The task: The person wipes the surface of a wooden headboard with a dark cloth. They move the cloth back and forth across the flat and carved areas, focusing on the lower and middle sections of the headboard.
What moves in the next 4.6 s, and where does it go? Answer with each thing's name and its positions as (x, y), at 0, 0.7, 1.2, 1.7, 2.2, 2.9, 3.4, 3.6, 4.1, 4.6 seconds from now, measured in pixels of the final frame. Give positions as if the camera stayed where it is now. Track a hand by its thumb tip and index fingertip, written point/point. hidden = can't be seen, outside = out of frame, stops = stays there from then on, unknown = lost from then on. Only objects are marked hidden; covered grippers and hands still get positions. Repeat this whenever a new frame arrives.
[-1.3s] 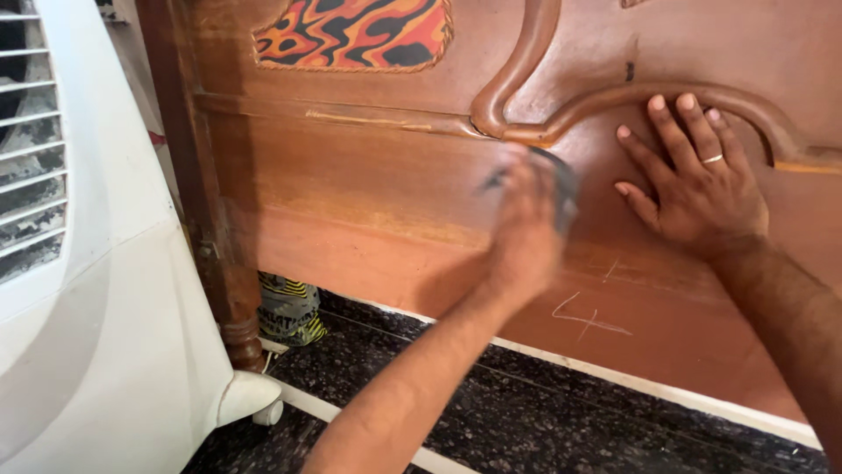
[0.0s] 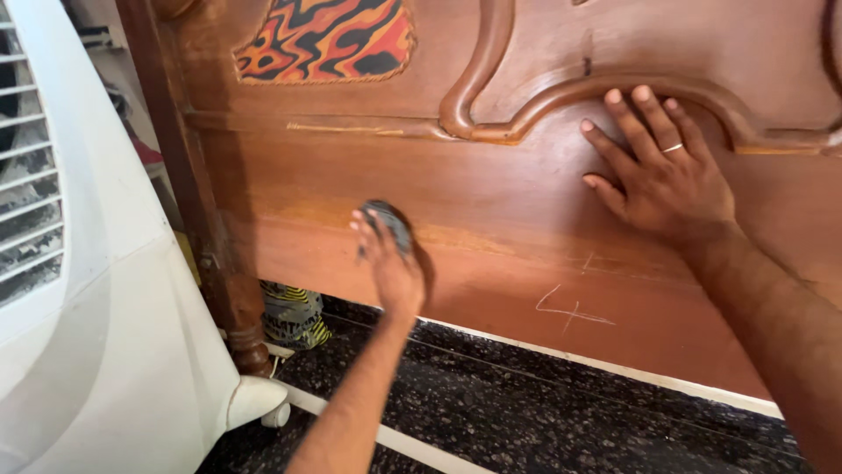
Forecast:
dark gray cloth: (387, 230) (534, 244) (340, 198) (504, 224) (420, 206) (322, 173) (487, 185) (564, 205) (570, 224) (549, 231)
left hand: (400, 248)/(369, 213) (519, 258)/(542, 216) (361, 218)/(327, 181) (531, 252)/(491, 201) (422, 233)/(412, 193) (347, 176)/(312, 165) (539, 215)/(489, 172) (587, 261)/(580, 193) (551, 264)/(576, 194) (534, 261)/(465, 150)
right hand: (588, 175)/(590, 125) (593, 180)/(593, 126) (585, 178)/(587, 127) (590, 177)/(591, 126) (586, 176)/(586, 127) (589, 177)/(588, 127) (594, 177)/(595, 125) (595, 182)/(596, 129) (592, 234)/(576, 172) (605, 225)/(551, 212)

